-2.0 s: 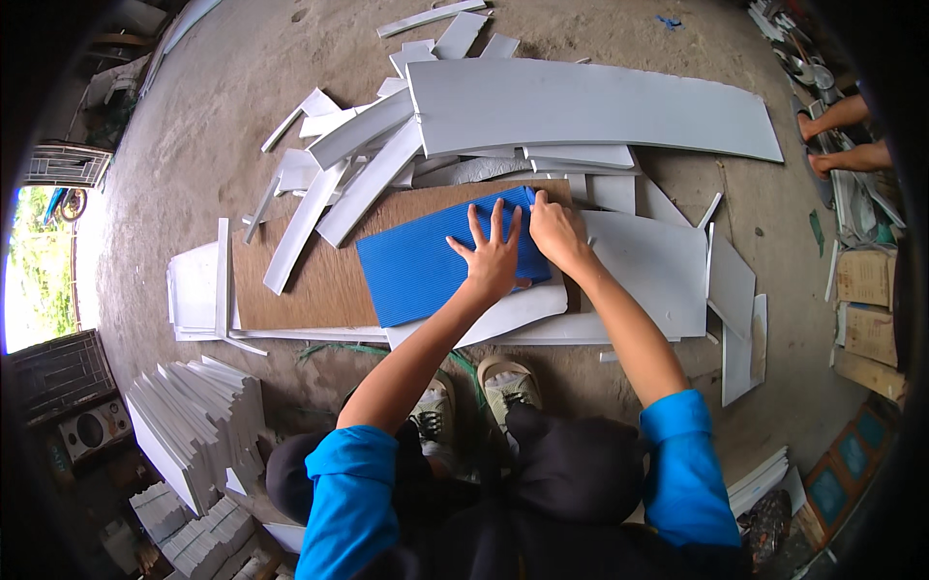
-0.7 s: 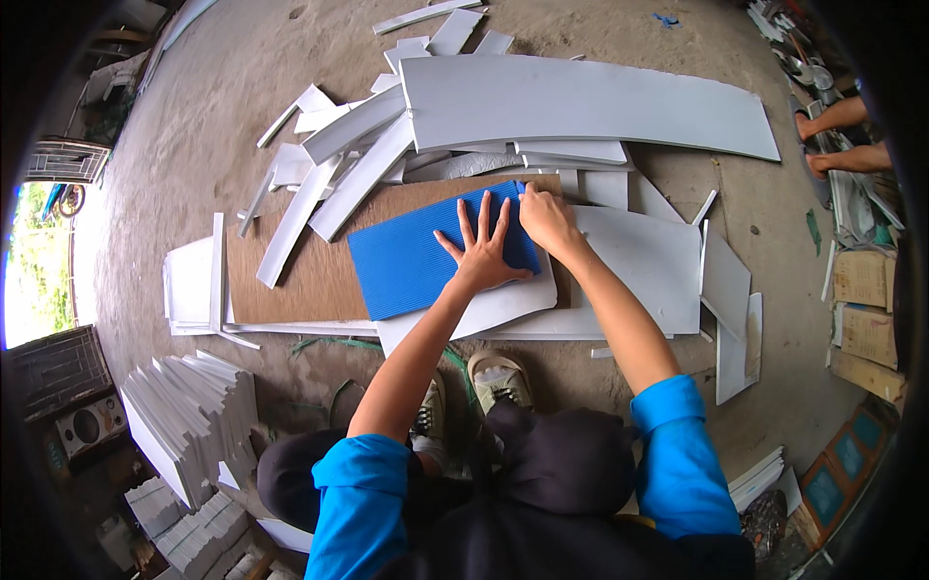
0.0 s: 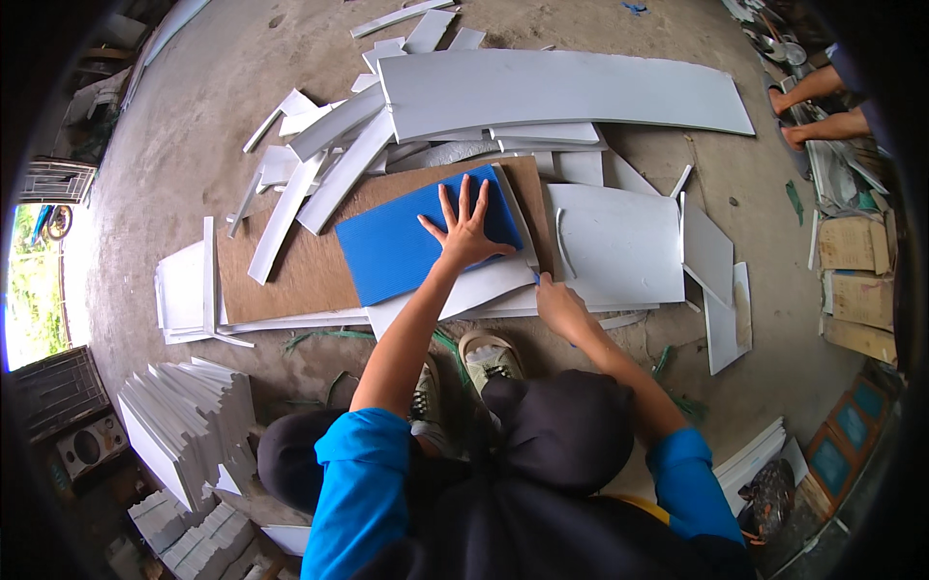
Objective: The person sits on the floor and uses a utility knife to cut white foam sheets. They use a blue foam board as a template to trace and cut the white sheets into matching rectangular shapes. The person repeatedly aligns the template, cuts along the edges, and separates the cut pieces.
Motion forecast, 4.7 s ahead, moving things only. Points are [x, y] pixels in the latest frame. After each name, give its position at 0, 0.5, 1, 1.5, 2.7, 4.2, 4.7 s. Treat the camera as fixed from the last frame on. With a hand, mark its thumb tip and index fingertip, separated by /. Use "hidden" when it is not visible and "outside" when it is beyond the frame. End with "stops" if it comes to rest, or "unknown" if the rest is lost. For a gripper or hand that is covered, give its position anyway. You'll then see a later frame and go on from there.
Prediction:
blue foam template board: [428, 235] [427, 236] [428, 235] [430, 234] [430, 235] [428, 246] [341, 197]
white foam sheet: [464, 277] [464, 277] [464, 277] [464, 277] [464, 277] [465, 282] [503, 161]
blue utility knife: [546, 287] [509, 184] [517, 202] [557, 295] [545, 267] hidden [586, 277]
left hand: [512, 258]/[486, 183] [515, 260]/[489, 187] [514, 259]/[488, 184] [514, 258]/[486, 182] [515, 257]/[487, 184] [484, 227]/[468, 160] [304, 141]/[261, 142]
right hand: [542, 286]/[549, 289] [507, 181]/[516, 183] [510, 201]/[512, 207] [549, 283]/[552, 281] [536, 254]/[536, 255] [529, 204]/[534, 184] [592, 84]/[599, 69]

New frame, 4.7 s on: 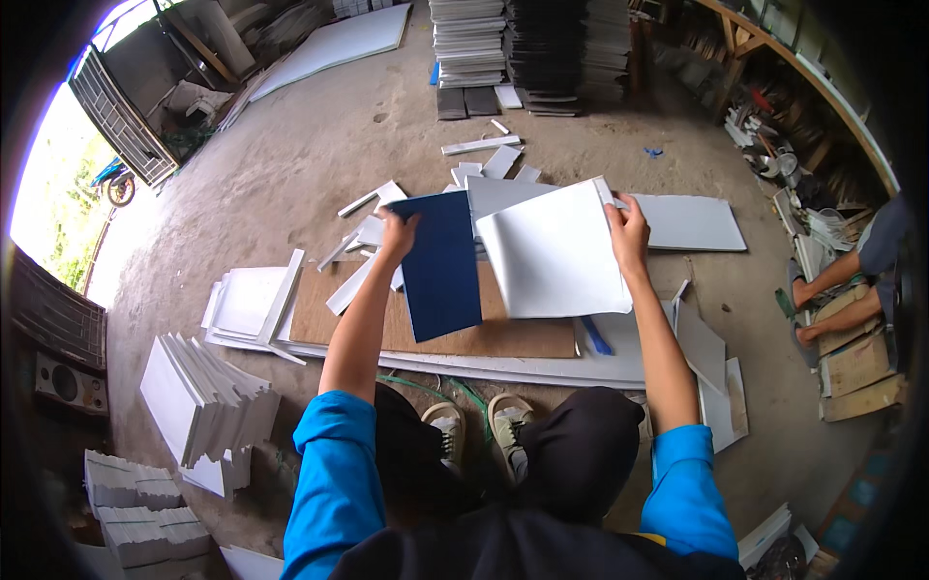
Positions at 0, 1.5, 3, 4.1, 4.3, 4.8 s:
white foam sheet: [555, 251] [481, 292] [491, 297] [485, 290] [482, 293] [504, 294]
blue utility knife: [594, 332] [594, 332] [587, 277] [565, 318] [560, 325] [594, 291]
left hand: [424, 217]/[391, 207] [536, 259]/[540, 247] [554, 268]/[553, 248] [560, 273]/[560, 255] [558, 276]/[560, 255] [513, 226]/[497, 206]
right hand: [608, 207]/[614, 199] [588, 281]/[596, 272] [589, 290]/[597, 290] [564, 322]/[569, 322] [561, 331]/[565, 326] [592, 298]/[599, 294]

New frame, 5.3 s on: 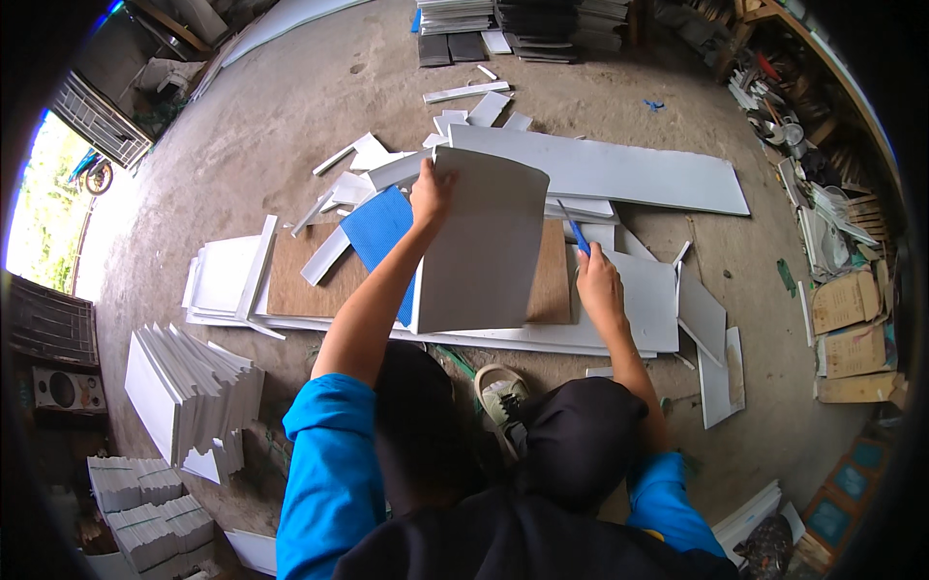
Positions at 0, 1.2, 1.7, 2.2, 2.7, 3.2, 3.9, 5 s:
blue foam template board: [382, 235] [390, 239] [471, 255] [475, 254] [445, 172] [470, 250] stops
white foam sheet: [479, 242] [507, 266] stops
blue utility knife: [579, 238] [561, 234] [598, 268] [599, 282] stops
left hand: [460, 175]/[441, 166] [370, 248]/[361, 239] [459, 268]/[438, 246] [467, 285]/[447, 256] [455, 215]/[447, 189] [449, 264]/[447, 247] [466, 285]/[447, 251] [465, 290]/[449, 249]
right hand: [582, 251]/[589, 254] [557, 246]/[564, 247] [590, 272]/[600, 259] [530, 277]/[536, 254] [563, 202]/[557, 195] [536, 268]/[542, 242] [527, 293]/[537, 263] [530, 294]/[531, 253]

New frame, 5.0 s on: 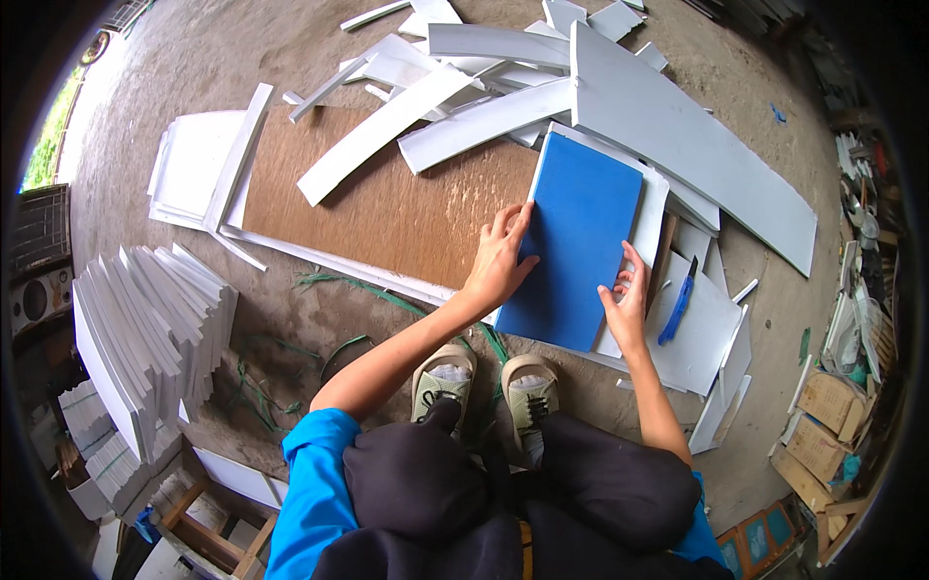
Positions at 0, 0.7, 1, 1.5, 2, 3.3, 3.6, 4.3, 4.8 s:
blue foam template board: [572, 241] [568, 241] [571, 241] [570, 240] [567, 244] [570, 241] [574, 242] [562, 246] [555, 253]
left hand: [530, 261]/[529, 202] [517, 281]/[521, 233] [505, 332]/[512, 274] [503, 326]/[511, 275] [500, 328]/[522, 280] [499, 337]/[524, 284] [519, 336]/[527, 276] [606, 184]/[588, 147] [585, 195]/[599, 175]
right hand: [604, 290]/[627, 244] [601, 287]/[627, 241] [601, 281]/[628, 236] [601, 277]/[627, 230] [595, 278]/[624, 230] [601, 289]/[634, 239] [599, 286]/[631, 237] [588, 284]/[622, 236] [582, 285]/[612, 236]

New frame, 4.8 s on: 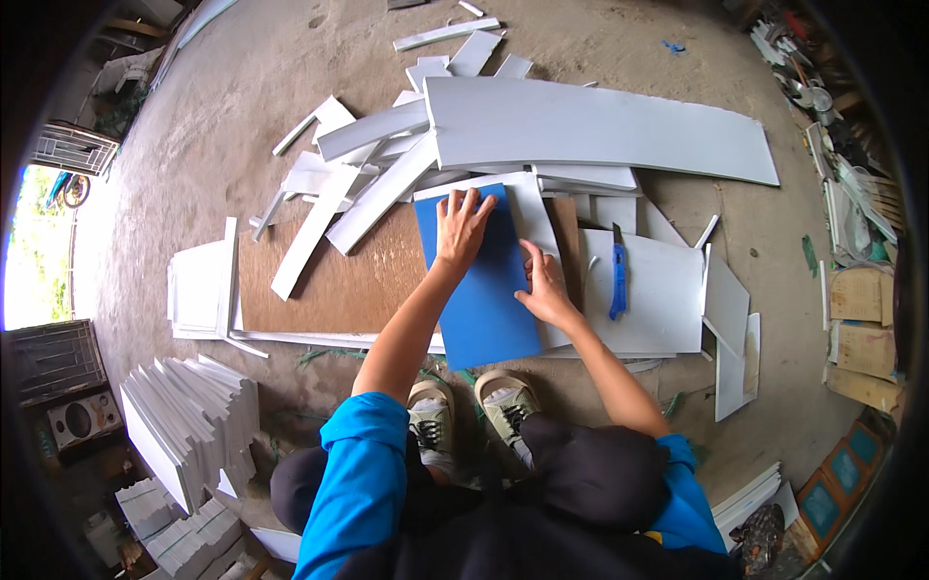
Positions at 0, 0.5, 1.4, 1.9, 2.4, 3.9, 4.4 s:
blue utility knife: [618, 275] [624, 260] [560, 249] [526, 216] [545, 276] [546, 331] [550, 343]
left hand: [487, 217]/[489, 195] [503, 275]/[492, 206] [517, 315]/[498, 221] [517, 315]/[499, 221] [517, 313]/[496, 221] [513, 310]/[505, 241] [515, 350]/[511, 296]
right hand: [518, 294]/[523, 241] [594, 260]/[607, 242] [549, 228]/[550, 248] [519, 213]/[530, 210] [535, 284]/[541, 282] [543, 329]/[550, 323] [538, 319]/[546, 322]

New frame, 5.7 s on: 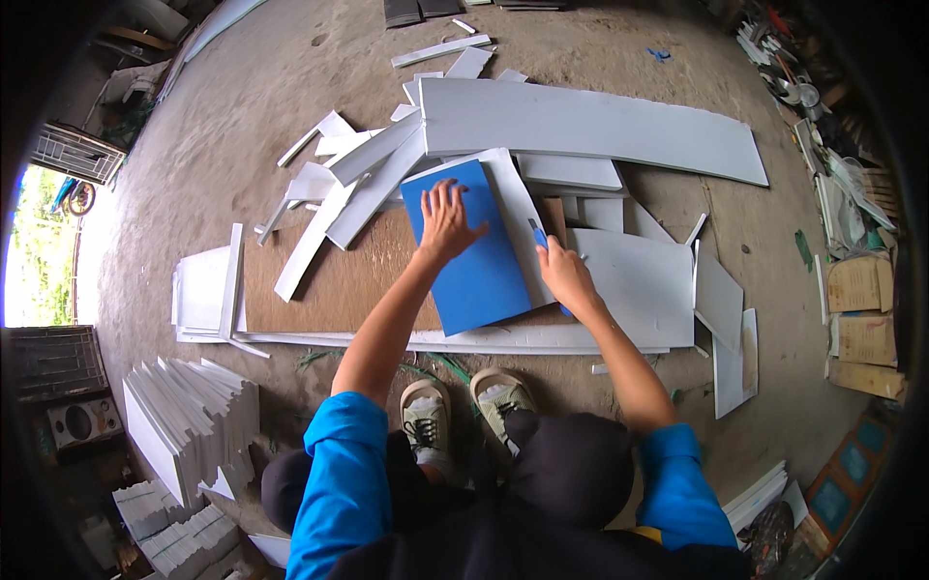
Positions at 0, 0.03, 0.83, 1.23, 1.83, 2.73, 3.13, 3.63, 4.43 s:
blue foam template board: [467, 248] [467, 248] [469, 282] [469, 283] [472, 285] [471, 280] [475, 280] [469, 283] [453, 234]
white foam sheet: [491, 236] [490, 236] [494, 272] [495, 273] [500, 273] [495, 268] [499, 268] [500, 268] [480, 222]
blue utility knife: [549, 261] [545, 255] [515, 230] [509, 228] [541, 340] [503, 222] [503, 216] [549, 330] [533, 293]
left hand: [485, 224]/[464, 189] [484, 218]/[461, 183] [483, 215]/[465, 193] [489, 213]/[467, 197] [489, 213]/[467, 197] [474, 202]/[452, 195] [470, 194]/[450, 198] [468, 196]/[449, 193] [504, 304]/[513, 264]
right hand: [540, 248]/[548, 252] [536, 244]/[544, 248] [508, 225]/[518, 226] [497, 210]/[507, 218] [533, 329]/[540, 331] [486, 207]/[497, 208] [485, 203]/[495, 210] [541, 328]/[549, 325] [523, 276]/[529, 274]

